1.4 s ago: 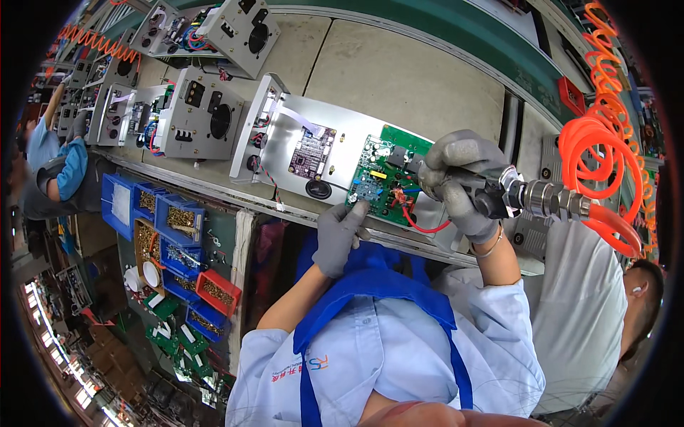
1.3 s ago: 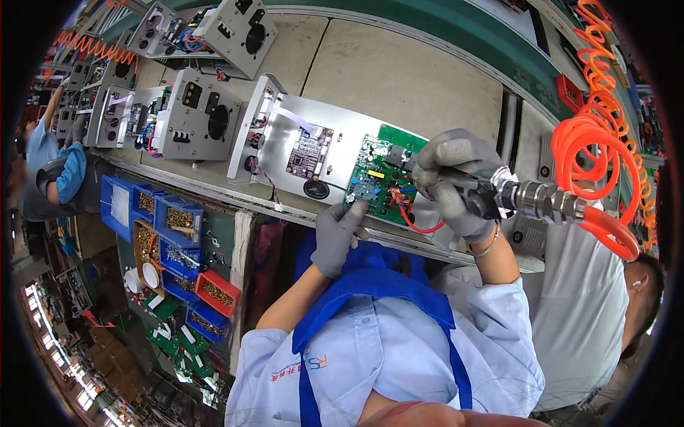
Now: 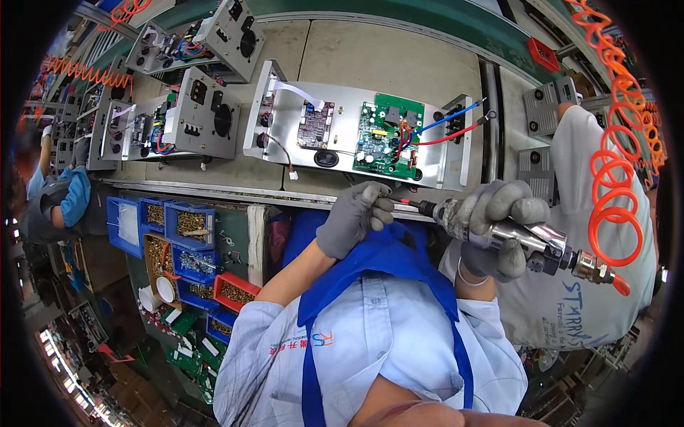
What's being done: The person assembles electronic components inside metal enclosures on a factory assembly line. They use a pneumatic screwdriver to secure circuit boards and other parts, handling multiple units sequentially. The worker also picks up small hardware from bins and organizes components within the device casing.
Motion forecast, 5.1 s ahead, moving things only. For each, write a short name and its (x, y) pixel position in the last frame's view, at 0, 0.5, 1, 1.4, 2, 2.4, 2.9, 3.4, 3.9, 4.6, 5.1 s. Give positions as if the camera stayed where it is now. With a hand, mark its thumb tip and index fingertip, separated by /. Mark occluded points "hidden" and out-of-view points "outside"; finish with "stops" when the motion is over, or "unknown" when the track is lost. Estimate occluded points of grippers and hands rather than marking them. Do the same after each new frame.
pneumatic screwdriver with orange coiled hose: (504, 234) (501, 207) (474, 170) (467, 155) (391, 210) (270, 249) (253, 233) (247, 265) (307, 252) (300, 255) (367, 245)
left hand: (374, 182)/(387, 191) (367, 173)/(377, 188) (355, 161)/(364, 168) (355, 160)/(365, 166) (240, 234)/(236, 228) (193, 295)/(183, 293) (89, 287)/(81, 297) (101, 216)/(88, 218) (158, 273)/(152, 265) (238, 287)/(238, 281) (220, 285)/(226, 283)
right hand: (515, 263)/(524, 207) (498, 215)/(506, 160) (428, 160)/(436, 133) (418, 153)/(423, 121) (410, 227)/(376, 167) (272, 265)/(250, 207) (236, 252)/(236, 196) (250, 283)/(225, 228) (314, 265)/(278, 213) (298, 268)/(272, 215) (371, 275)/(349, 206)

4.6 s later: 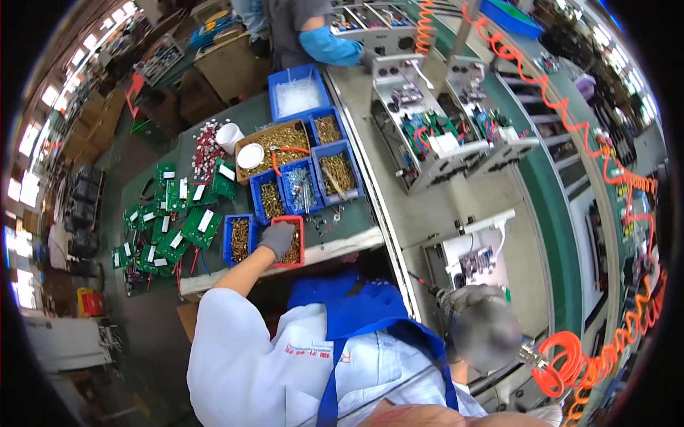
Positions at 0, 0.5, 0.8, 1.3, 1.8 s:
pneumatic screwdriver with orange coiled hose: (481, 326) (495, 352) (505, 374) (516, 390) (524, 377)
left hand: (286, 236)/(290, 233) (286, 219)/(289, 224) (398, 262)/(401, 262) (468, 285)/(466, 296) (483, 279)/(479, 290)
right hand: (476, 330)/(491, 297) (490, 365)/(501, 331) (501, 388)/(523, 365) (517, 408)/(532, 393) (527, 394)/(533, 383)

